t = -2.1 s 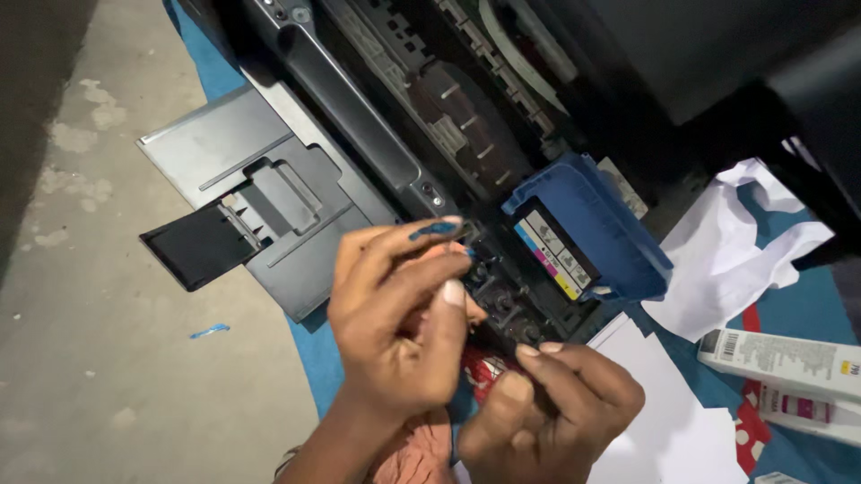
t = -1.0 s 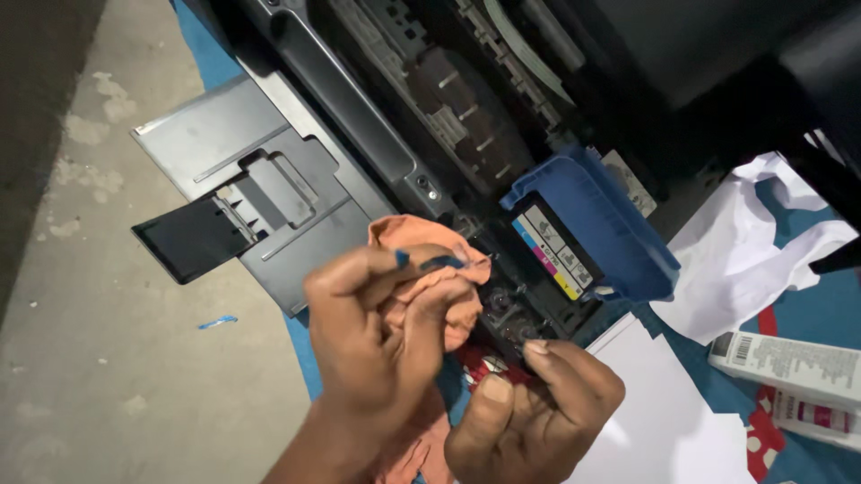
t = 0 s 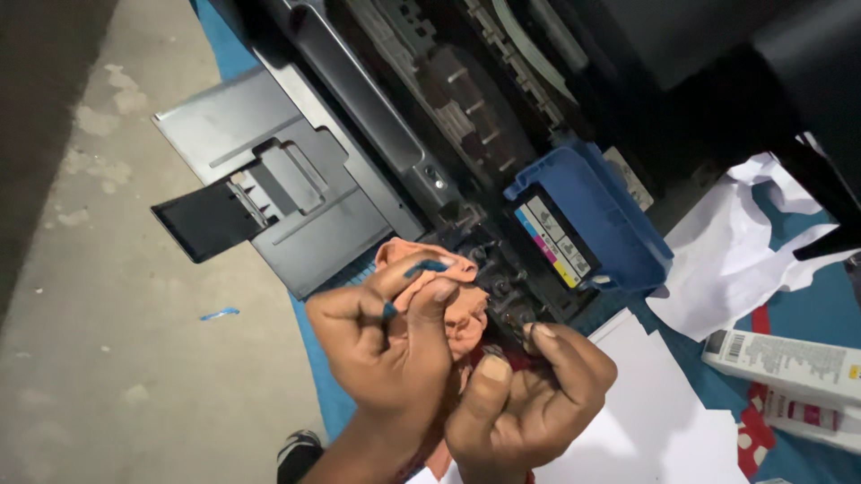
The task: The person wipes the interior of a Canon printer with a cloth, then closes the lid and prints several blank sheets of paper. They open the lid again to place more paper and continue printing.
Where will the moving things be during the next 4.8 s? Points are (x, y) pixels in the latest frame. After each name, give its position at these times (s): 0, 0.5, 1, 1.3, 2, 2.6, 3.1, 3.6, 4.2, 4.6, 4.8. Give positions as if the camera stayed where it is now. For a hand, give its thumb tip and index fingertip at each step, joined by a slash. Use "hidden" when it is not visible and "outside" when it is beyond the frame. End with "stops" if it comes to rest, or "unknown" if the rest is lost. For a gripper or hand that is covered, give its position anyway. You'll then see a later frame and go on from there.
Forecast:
orange cloth: (444, 302) (442, 330) (423, 308) (419, 308) (430, 278) (395, 293) (404, 270) (402, 252) (416, 286) (418, 225) (418, 234)
left hand: (439, 287)/(384, 305) (420, 292)/(369, 291) (392, 298)/(352, 267) (372, 286)/(372, 247) (395, 258)/(356, 221) (397, 250)/(357, 223) (392, 248)/(367, 226) (398, 242)/(366, 217) (401, 240)/(370, 216) (401, 248)/(375, 222) (428, 266)/(370, 225)
right hand: (502, 357)/(550, 330) (501, 344)/(524, 334) (424, 338)/(439, 303) (410, 336)/(443, 294) (418, 287)/(444, 249) (383, 331)/(400, 280) (403, 299)/(437, 247) (387, 283)/(432, 233) (407, 313)/(426, 284) (397, 249)/(436, 203) (403, 261)/(427, 213)

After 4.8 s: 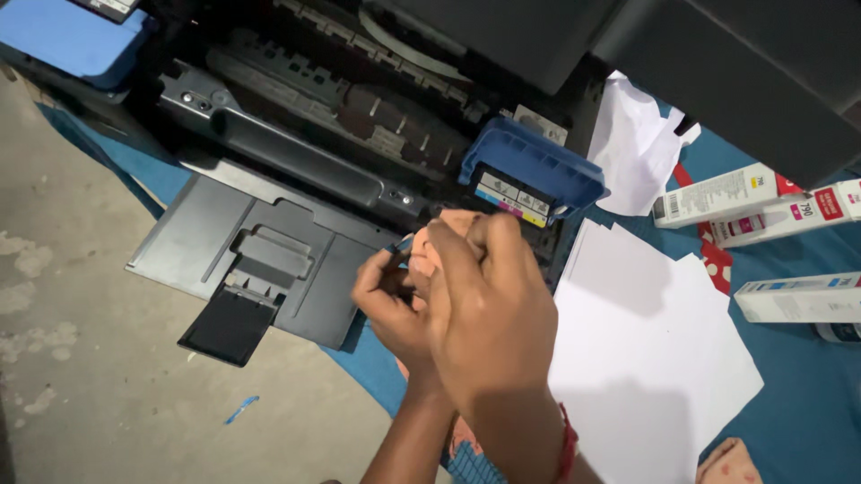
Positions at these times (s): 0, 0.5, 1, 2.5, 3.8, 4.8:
orange cloth: (433, 245) (455, 293) (446, 252) (491, 303) (503, 326) (515, 338)
left hand: (451, 263)/(390, 257) (421, 260)/(386, 257) (447, 265)/(391, 260) (452, 255)/(391, 249) (453, 264)/(395, 257) (485, 275)/(407, 257)
right hand: (437, 270)/(436, 228) (454, 318)/(463, 284) (445, 256)/(449, 230) (502, 315)/(503, 268) (522, 326)/(538, 316) (542, 288)/(566, 288)

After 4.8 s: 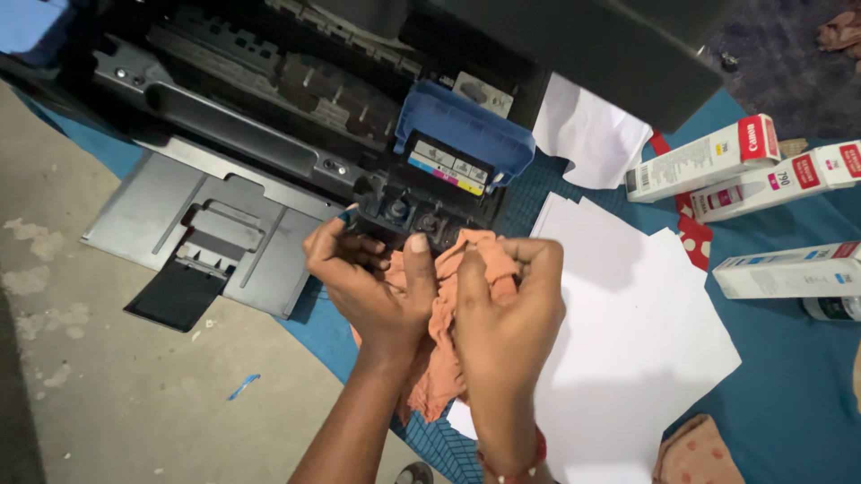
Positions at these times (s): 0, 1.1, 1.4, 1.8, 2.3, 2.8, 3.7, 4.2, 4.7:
orange cloth: (448, 302) (382, 255) (388, 254) (434, 268) (366, 178) (428, 258) (458, 296) (453, 297) (399, 239)
left hand: (421, 239)/(343, 219) (367, 240)/(327, 234) (366, 234)/(329, 232) (369, 235)/(332, 231) (359, 234)/(327, 233) (371, 234)/(333, 231) (394, 232)/(337, 219) (393, 232)/(335, 220) (335, 236)/(316, 233)
right hand: (478, 253)/(502, 253) (393, 187)/(387, 153) (388, 203)/(377, 177) (471, 227)/(476, 194) (341, 241)/(343, 193) (434, 298)/(426, 254) (501, 226)/(498, 198) (469, 294)/(489, 277) (397, 265)/(401, 236)

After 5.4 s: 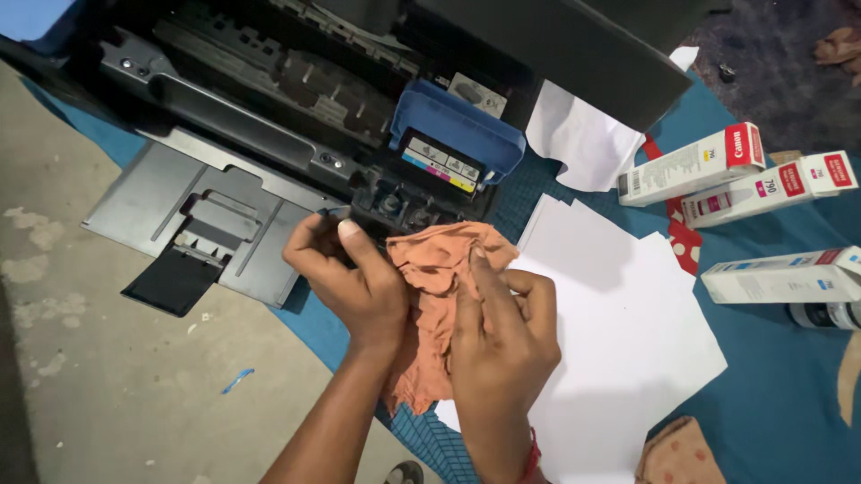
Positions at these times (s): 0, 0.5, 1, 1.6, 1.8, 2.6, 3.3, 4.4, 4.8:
orange cloth: (437, 282) (401, 231) (387, 225) (332, 204) (339, 195) (392, 244) (450, 294) (483, 311) (487, 325)
left hand: (350, 227)/(325, 217) (345, 226)/(329, 219) (345, 224)/(327, 222) (327, 246)/(302, 231) (317, 255)/(300, 233) (305, 256)/(310, 224) (373, 232)/(329, 219) (376, 232)/(325, 219) (378, 239)/(327, 229)
right hand: (468, 286)/(478, 255) (400, 267)/(399, 233) (395, 269)/(394, 233) (343, 188)/(354, 166) (349, 171)/(370, 175) (393, 285)/(395, 238) (447, 316)/(454, 271) (504, 260)/(508, 260) (516, 256)/(521, 248)

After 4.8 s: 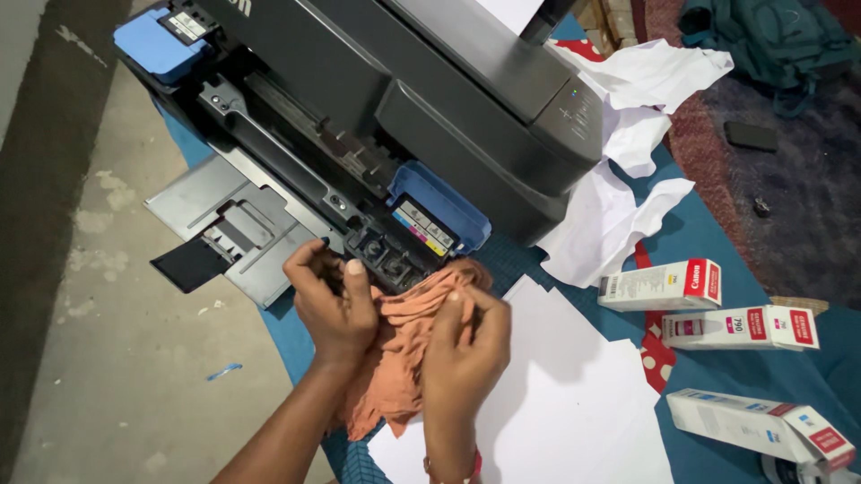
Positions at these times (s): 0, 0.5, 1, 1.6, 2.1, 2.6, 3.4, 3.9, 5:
orange cloth: (404, 343) (379, 373) (379, 373) (379, 373) (379, 373) (379, 373) (379, 373) (379, 366) (338, 212)
blue color ink tank cover: (443, 203) (443, 203) (430, 204) (398, 242) (390, 239) (385, 235) (410, 258) stops
left hand: (355, 260)/(318, 243) (359, 265)/(331, 249) (359, 264)/(333, 240) (358, 257)/(330, 235) (357, 252)/(332, 227) (361, 257)/(356, 228) (361, 267)/(307, 239) (340, 264)/(321, 238) (266, 205)/(261, 193)
right hand: (457, 301)/(464, 296) (481, 300)/(497, 286) (465, 239)/(475, 218) (404, 287)/(404, 277) (399, 293)/(393, 273) (395, 299)/(383, 257) (386, 376)/(450, 335) (409, 388)/(416, 357) (343, 208)/(365, 206)

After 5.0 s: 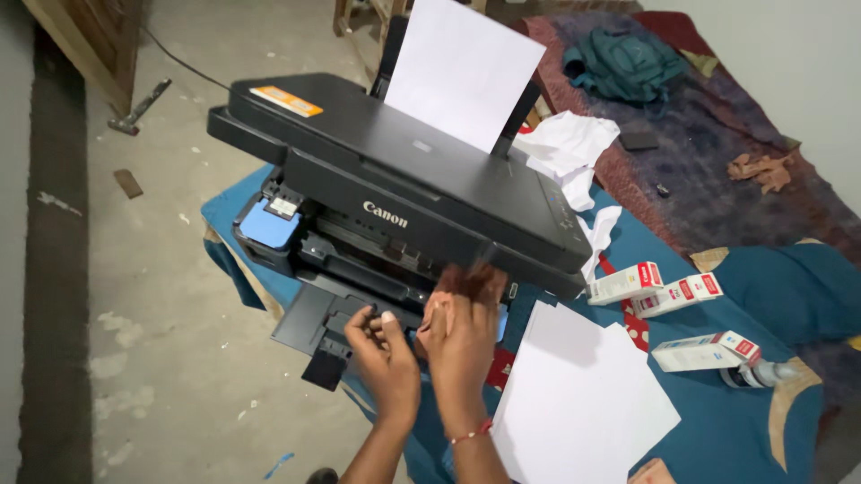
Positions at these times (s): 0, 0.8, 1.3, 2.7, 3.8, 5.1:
orange cloth: (437, 307) (419, 325) (437, 357) (349, 271) (249, 172) (249, 172)
left hand: (390, 315)/(375, 307) (419, 341)/(420, 310) (413, 343)/(407, 339) (337, 266)/(324, 268) (271, 208)/(261, 188) (276, 204)/(266, 193)
right hand: (438, 302)/(450, 297) (458, 316)/(446, 303) (477, 306)/(460, 309) (456, 345)/(444, 348) (287, 210)/(293, 197) (295, 221)/(303, 228)

